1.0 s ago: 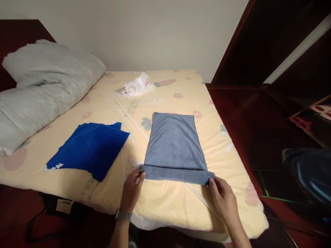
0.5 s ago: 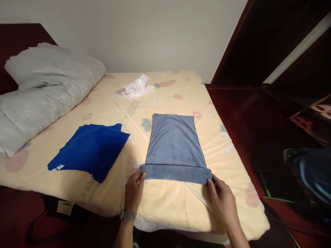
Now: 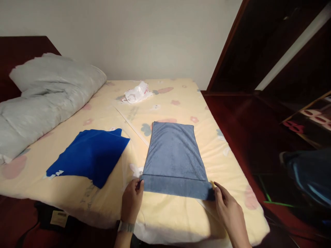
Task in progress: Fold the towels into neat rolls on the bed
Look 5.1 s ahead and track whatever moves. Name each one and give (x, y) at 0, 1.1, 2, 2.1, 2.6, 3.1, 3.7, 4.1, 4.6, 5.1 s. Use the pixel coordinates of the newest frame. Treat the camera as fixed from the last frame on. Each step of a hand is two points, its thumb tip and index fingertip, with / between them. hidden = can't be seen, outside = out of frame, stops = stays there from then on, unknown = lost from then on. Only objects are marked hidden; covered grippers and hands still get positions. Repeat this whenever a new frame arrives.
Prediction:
gray-blue towel: (174, 162) (175, 165) (176, 157) (176, 157) (176, 162) (175, 165) (176, 166) (177, 167) (176, 158) (177, 171)
left hand: (143, 182)/(143, 184) (138, 192)/(145, 183) (148, 182)/(149, 175) (148, 179)/(148, 182) (144, 176)/(142, 188) (146, 181)/(142, 178) (144, 182)/(146, 180) (142, 197)/(153, 180) (147, 177)/(145, 170) (145, 181)/(144, 176)
right hand: (216, 187)/(213, 184) (212, 196)/(210, 189) (212, 183)/(211, 179) (212, 182)/(213, 178) (216, 183)/(215, 180) (212, 182)/(214, 183) (212, 188)/(212, 189) (206, 200)/(202, 186) (211, 184)/(212, 177) (214, 189)/(214, 185)

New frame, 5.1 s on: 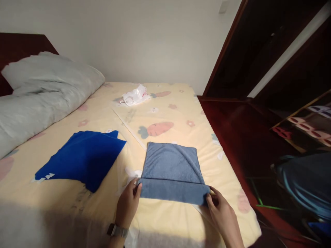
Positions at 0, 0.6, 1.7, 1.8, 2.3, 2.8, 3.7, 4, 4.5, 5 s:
gray-blue towel: (173, 174) (173, 178) (174, 168) (175, 170) (176, 177) (177, 181) (176, 178) (178, 174) stops
left hand: (140, 184)/(139, 179) (140, 184)/(139, 192) (143, 182)/(143, 175) (143, 180)/(143, 180) (142, 181)/(138, 192) (141, 180)/(137, 189) (145, 181)/(145, 175) (147, 173)/(148, 174) (148, 169)/(144, 162) (150, 169)/(146, 159)
right hand: (209, 193)/(209, 188) (206, 187)/(209, 189) (206, 184)/(206, 182) (208, 184)/(207, 184) (211, 187)/(210, 189) (212, 186)/(215, 184) (210, 189)/(211, 180) (208, 187)/(210, 180) (206, 176)/(209, 175) (202, 175)/(206, 177)

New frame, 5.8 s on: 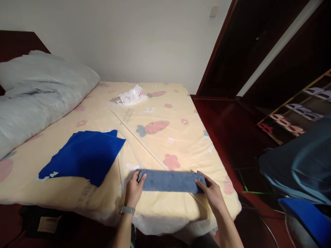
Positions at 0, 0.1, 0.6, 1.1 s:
left hand: (145, 174)/(143, 172) (145, 175)/(142, 171) (168, 190)/(167, 171) (157, 188)/(156, 169)
right hand: (196, 179)/(197, 172) (195, 180)/(195, 178) (193, 177)/(192, 177) (196, 178)/(195, 179)

